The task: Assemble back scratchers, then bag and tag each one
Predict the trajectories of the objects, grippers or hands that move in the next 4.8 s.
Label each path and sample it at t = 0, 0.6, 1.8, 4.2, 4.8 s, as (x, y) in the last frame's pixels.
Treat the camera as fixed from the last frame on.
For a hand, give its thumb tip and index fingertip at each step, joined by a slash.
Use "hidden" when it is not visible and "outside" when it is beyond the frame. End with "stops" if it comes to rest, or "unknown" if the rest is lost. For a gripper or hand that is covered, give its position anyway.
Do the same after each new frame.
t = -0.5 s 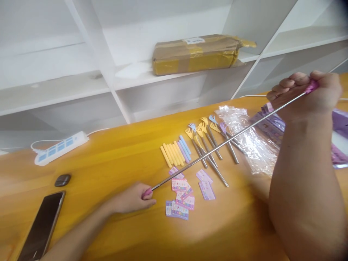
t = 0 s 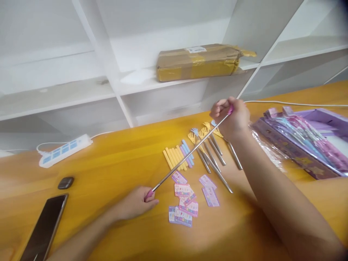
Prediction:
pink telescopic back scratcher: (190, 152) (157, 185) (159, 179) (264, 142) (246, 141)
left hand: (157, 202)/(145, 199) (157, 200)/(144, 201) (157, 199)/(145, 197) (156, 209)/(143, 205) (157, 207)/(143, 203)
right hand: (230, 92)/(222, 105) (157, 161)/(150, 180) (162, 157)/(156, 174) unknown

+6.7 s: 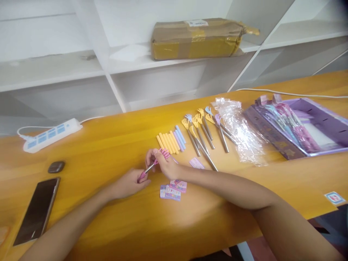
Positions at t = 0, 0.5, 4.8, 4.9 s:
pink telescopic back scratcher: (152, 166) (152, 166) (246, 126) (221, 123)
left hand: (149, 181)/(138, 180) (149, 181)/(137, 180) (153, 191)/(140, 187) (154, 188)/(141, 186)

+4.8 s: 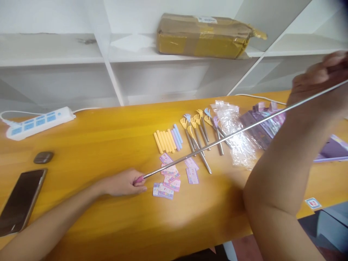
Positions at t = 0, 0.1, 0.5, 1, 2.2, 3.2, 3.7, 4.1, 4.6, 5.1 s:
pink telescopic back scratcher: (245, 130) (222, 125) (148, 169) (147, 169) (139, 156) (146, 158) (141, 153) (149, 138) (153, 149) (160, 154)
clear plastic sleeve bag: hidden hidden hidden hidden (235, 131) (148, 167) (140, 157) (128, 148) (116, 146) (114, 144)
left hand: (146, 189)/(133, 184) (147, 186)/(134, 182) (146, 185)/(133, 183) (145, 184)/(132, 182) (146, 175)/(131, 173) (135, 179)/(150, 177) (144, 172)/(145, 175) (135, 159)/(140, 156) (114, 142)/(124, 137) (116, 141)/(123, 137)

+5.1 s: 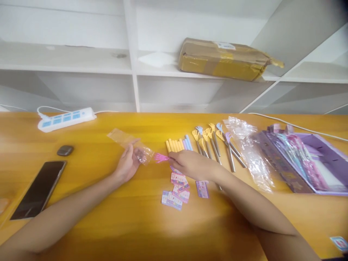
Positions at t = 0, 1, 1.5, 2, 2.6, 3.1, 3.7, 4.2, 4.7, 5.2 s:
pink telescopic back scratcher: (174, 161) (164, 167) (169, 156) (171, 154) (170, 153) (169, 158) (168, 160) (169, 158) (165, 159) (160, 155)
clear plastic sleeve bag: (131, 146) (120, 159) (129, 149) (127, 147) (128, 146) (133, 143) (138, 143) (139, 143) (140, 144) (133, 139)
left hand: (134, 143)/(139, 140) (149, 159)/(153, 152) (145, 154)/(146, 155) (142, 154)/(139, 156) (141, 152)/(139, 153) (144, 150)/(144, 151) (146, 154)/(145, 153) (145, 153)/(143, 153) (151, 158)/(152, 155) (143, 149)/(144, 149)
right hand: (170, 160)/(177, 165) (168, 156)/(165, 161) (164, 157)/(172, 156) (168, 154)/(174, 157) (166, 154)/(170, 157) (166, 158)/(172, 163) (165, 158)/(173, 164) (167, 158)/(175, 162) (161, 159)/(168, 163) (168, 161)/(178, 167)

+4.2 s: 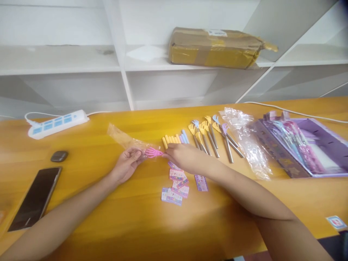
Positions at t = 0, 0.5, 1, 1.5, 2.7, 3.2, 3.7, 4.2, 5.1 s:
pink telescopic back scratcher: (165, 155) (162, 157) (156, 153) (143, 151) (139, 152) (141, 149) (139, 148) (138, 149) (135, 148)
clear plastic sleeve bag: (133, 143) (135, 144) (127, 139) (121, 143) (132, 142) (139, 149) (137, 148) (136, 146) (129, 143)
left hand: (141, 153)/(139, 152) (147, 158)/(148, 154) (138, 149)/(139, 149) (140, 150)/(140, 150) (151, 167)/(154, 166) (151, 166)/(151, 166) (144, 153)/(146, 153) (148, 162)/(146, 160) (151, 169)/(149, 163)
right hand: (163, 155)/(172, 159) (157, 157)/(165, 161) (165, 158)/(175, 164) (164, 164)/(170, 164) (157, 174)/(161, 169) (154, 165)/(159, 166) (150, 172)/(156, 166) (149, 172)/(151, 170) (152, 164)/(157, 161)

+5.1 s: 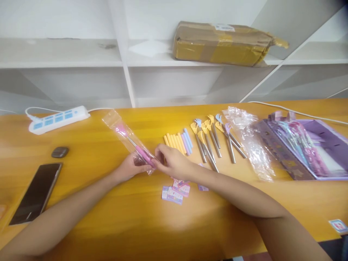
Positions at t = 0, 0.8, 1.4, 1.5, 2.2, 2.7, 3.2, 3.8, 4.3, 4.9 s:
pink telescopic back scratcher: (136, 146) (138, 147) (140, 147) (141, 147) (145, 155) (145, 189) (146, 202) (146, 206) (146, 206) (147, 203)
clear plastic sleeve bag: (130, 141) (133, 141) (135, 141) (136, 142) (141, 148) (145, 191) (146, 204) stops
left hand: (152, 167)/(150, 161) (154, 168)/(152, 162) (152, 168)/(156, 151) (153, 169)/(157, 153) (146, 157)/(151, 150) (138, 144)/(141, 145) (143, 149)/(134, 150) (145, 154)/(141, 154) (146, 155)/(146, 153) (145, 153)/(152, 151)
right hand: (153, 162)/(158, 160) (151, 163)/(156, 170) (158, 163)/(161, 170) (159, 163)/(162, 170) (153, 174)/(159, 173) (180, 180)/(180, 175) (184, 191)/(177, 174) (180, 186)/(175, 172) (181, 187)/(172, 174) (174, 182)/(176, 177)

